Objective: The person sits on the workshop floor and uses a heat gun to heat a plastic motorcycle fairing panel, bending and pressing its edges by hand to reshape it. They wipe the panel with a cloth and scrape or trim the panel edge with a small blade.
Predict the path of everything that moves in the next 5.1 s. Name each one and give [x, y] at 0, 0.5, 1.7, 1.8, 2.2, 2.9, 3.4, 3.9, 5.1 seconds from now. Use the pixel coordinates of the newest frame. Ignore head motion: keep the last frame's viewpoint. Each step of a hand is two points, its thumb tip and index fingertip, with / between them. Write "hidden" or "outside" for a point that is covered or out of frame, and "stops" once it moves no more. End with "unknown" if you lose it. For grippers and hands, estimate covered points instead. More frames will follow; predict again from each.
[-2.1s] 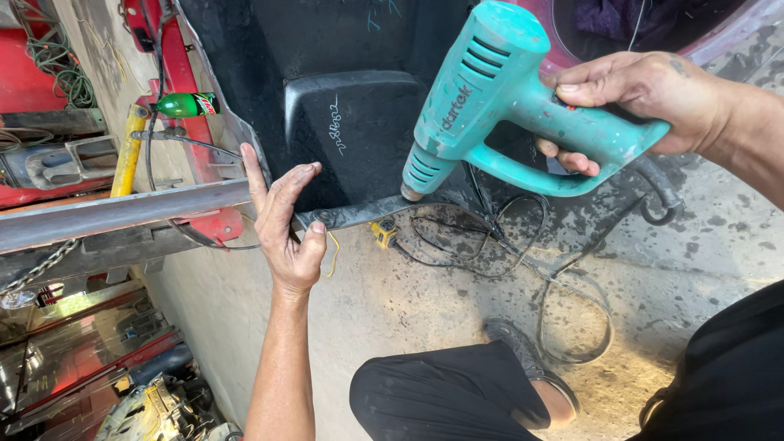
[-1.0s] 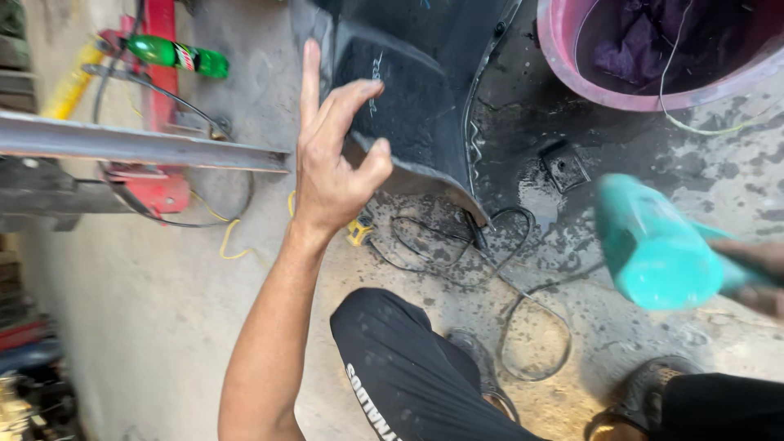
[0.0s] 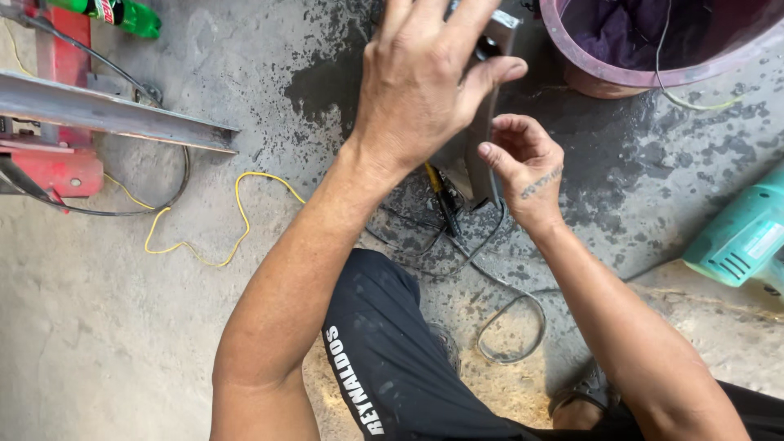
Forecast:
black and silver fairing panel with handwritten markings: [472, 110] [470, 128] [436, 54] [437, 54] [405, 21] [377, 52] [385, 70] [400, 77] [385, 57]
left hand: [520, 70]/outside [547, 77]/outside [442, 33]/outside [443, 31]/outside [404, 47]/outside [392, 125]/[324, 55] [401, 118]/[339, 52] [407, 108]/[348, 49] [402, 108]/[343, 47]
right hand: [480, 146]/[492, 124] [482, 142]/[488, 128] [458, 123]/[448, 101] [455, 125]/[447, 99] [456, 110]/[435, 95] [409, 148]/[390, 146] [422, 133]/[404, 140] [421, 137]/[410, 139] [426, 152]/[423, 135]

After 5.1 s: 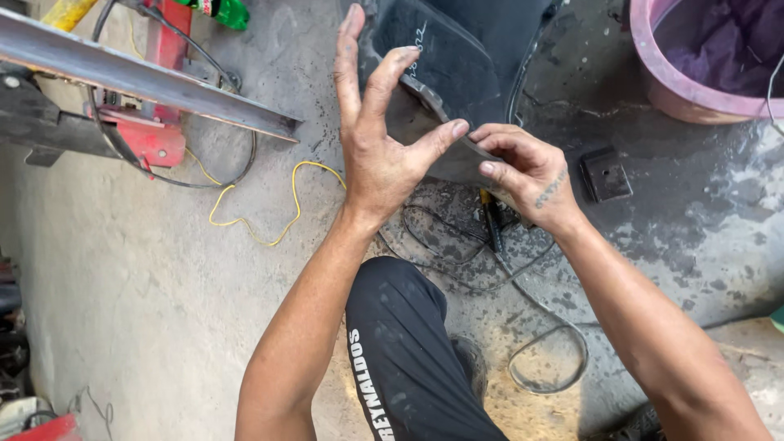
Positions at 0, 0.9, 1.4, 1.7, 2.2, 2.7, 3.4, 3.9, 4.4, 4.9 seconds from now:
black and silver fairing panel with handwritten markings: [453, 67] [455, 34] [457, 27] [454, 39] [444, 22] [448, 28] [454, 26] outside outside outside
purple cloth: [729, 51] [729, 51] [729, 51] [729, 51] [729, 51] [729, 51] [729, 51] [729, 51] [735, 32] outside
left hand: [463, 121]/[413, 56] [434, 84]/[386, 28] [447, 116]/[376, 23] [440, 119]/[371, 35] [428, 104]/[350, 14] [419, 108]/[344, 16] [424, 65]/outside [448, 50]/outside [476, 38]/outside outside
right hand: [481, 166]/[481, 149] [504, 166]/[492, 138] [490, 160]/[480, 140] [487, 162]/[474, 142] [482, 156]/[471, 137] [544, 181]/[519, 165] [577, 213]/[560, 172] [627, 177]/[608, 146] [679, 76]/[678, 67] outside

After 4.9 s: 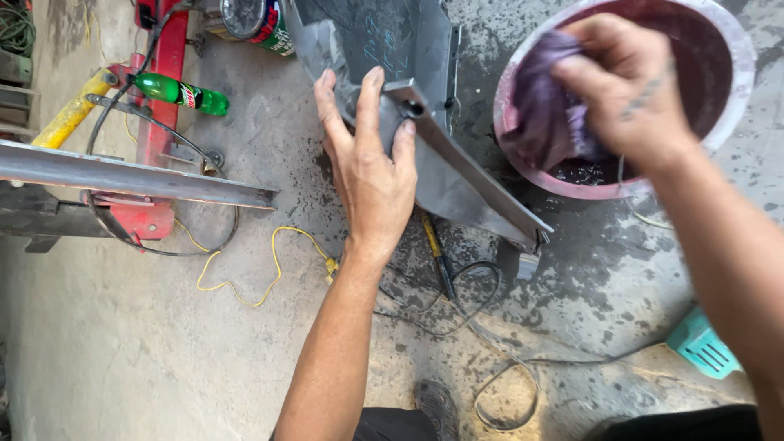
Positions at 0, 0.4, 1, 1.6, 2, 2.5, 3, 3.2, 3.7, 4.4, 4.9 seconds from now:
black and silver fairing panel with handwritten markings: [416, 104] [430, 92] [429, 105] [411, 53] [418, 13] [429, 51] [421, 52] [416, 66] [374, 75] [380, 149] [359, 193]
purple cloth: [548, 104] [511, 141] [516, 131] [491, 139] [480, 95] [479, 86] [533, 134] [588, 109] stops
left hand: [407, 127]/[375, 71] [407, 105]/[380, 53] [415, 96]/[385, 44] [397, 117]/[391, 34] [403, 127]/[402, 35] [412, 114]/[395, 44] [421, 111]/[398, 46] [391, 133]/[370, 74] [356, 193]/[317, 140] [302, 183]/[260, 150] [280, 287]/[254, 245]
right hand: [556, 64]/[551, 49] [518, 91]/[497, 80] [501, 163]/[470, 144] [464, 168]/[440, 135] [424, 119]/[414, 73] [497, 99]/[494, 72] [549, 73]/[535, 35] [459, 139]/[444, 87] [396, 177]/[374, 149] [399, 277]/[367, 254] [440, 281]/[430, 260]

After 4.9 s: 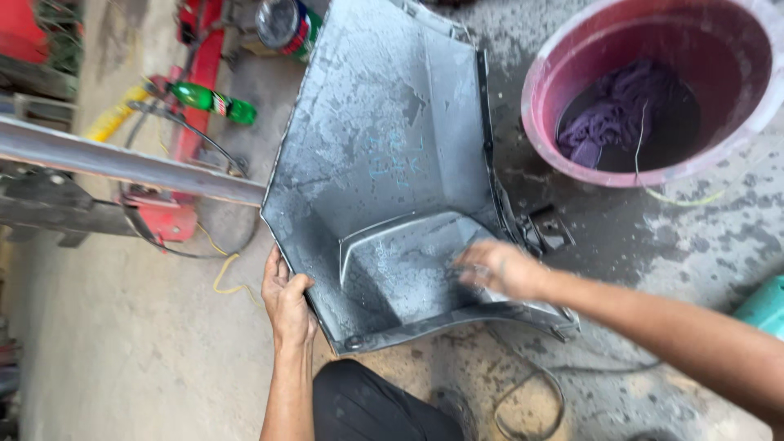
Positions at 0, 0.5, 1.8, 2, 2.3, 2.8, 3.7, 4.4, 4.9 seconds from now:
black and silver fairing panel with handwritten markings: [386, 190] [398, 218] [402, 213] [405, 205] [397, 190] [371, 189] [410, 152] hidden hidden
left hand: [305, 279]/[281, 238] [302, 292]/[285, 257] [347, 243]/[343, 217] [353, 240]/[350, 215] [364, 238]/[354, 219] [419, 287]/[418, 265] [381, 213]/[375, 207] unknown
right hand: [465, 282]/[454, 261] [560, 290]/[569, 267] [575, 273]/[591, 260] [576, 266]/[587, 257] [586, 259]/[591, 250] [624, 260]/[646, 239] [346, 205]/[353, 207] unknown

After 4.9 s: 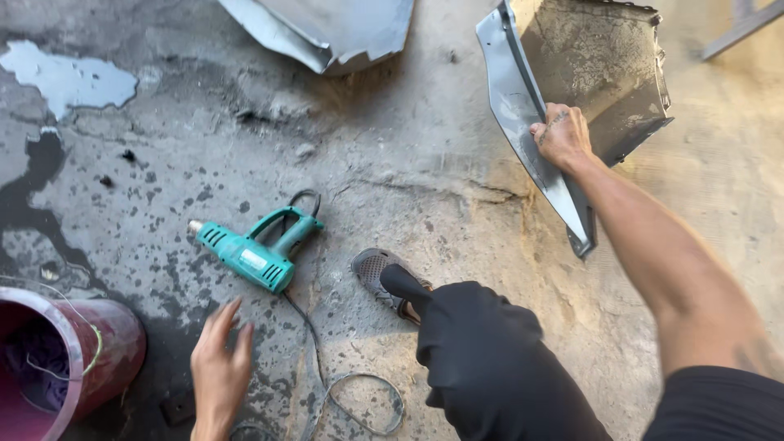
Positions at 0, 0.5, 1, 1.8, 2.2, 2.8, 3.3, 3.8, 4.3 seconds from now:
black and silver fairing panel with handwritten markings: [576, 98] [509, 114] [462, 106] [462, 106] [462, 106] [462, 106] [462, 106] hidden hidden
silver fairing panel with plain dark inside: [337, 27] [337, 27] [337, 27] outside [198, 16] outside outside outside outside
left hand: [250, 325]/[237, 300] [251, 404]/[239, 390] [228, 379]/[215, 368] [219, 264]/[211, 248] [163, 197]/[92, 159] outside outside outside outside
right hand: [534, 126]/[547, 125] [470, 159]/[476, 150] [420, 79]/[422, 51] [325, 18]/[329, 12] outside outside [192, 213]/[167, 177] [201, 242]/[187, 197] [148, 300]/[143, 222]

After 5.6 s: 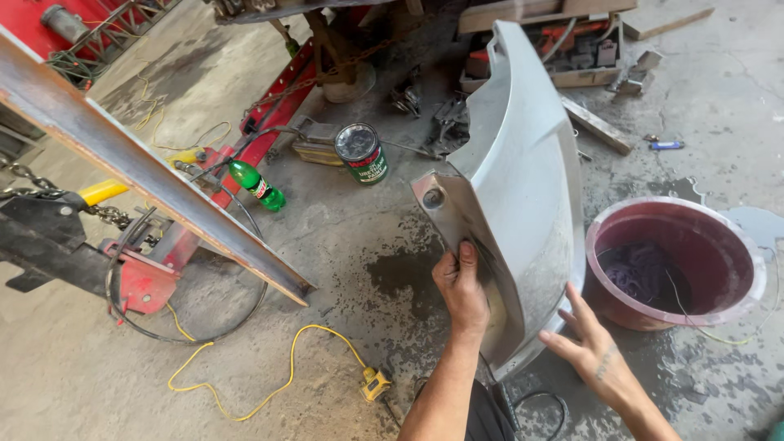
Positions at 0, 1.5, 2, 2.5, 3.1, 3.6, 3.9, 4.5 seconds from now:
teal heat gun: outside outside outside outside outside [765, 418] [750, 382] outside
silver fairing panel with plain dark inside: [514, 202] [552, 219] [576, 222] [564, 220] [566, 259] [567, 253] [556, 254] [557, 256]
left hand: [468, 244]/[474, 269] [539, 302]/[536, 298] [583, 297]/[581, 283] [573, 336]/[569, 291] [515, 308]/[505, 313] [539, 349]/[541, 340] [559, 354]/[560, 326] [576, 329]/[588, 321]
right hand: [545, 336]/[573, 285] [688, 415]/[678, 410] outside outside outside outside outside outside

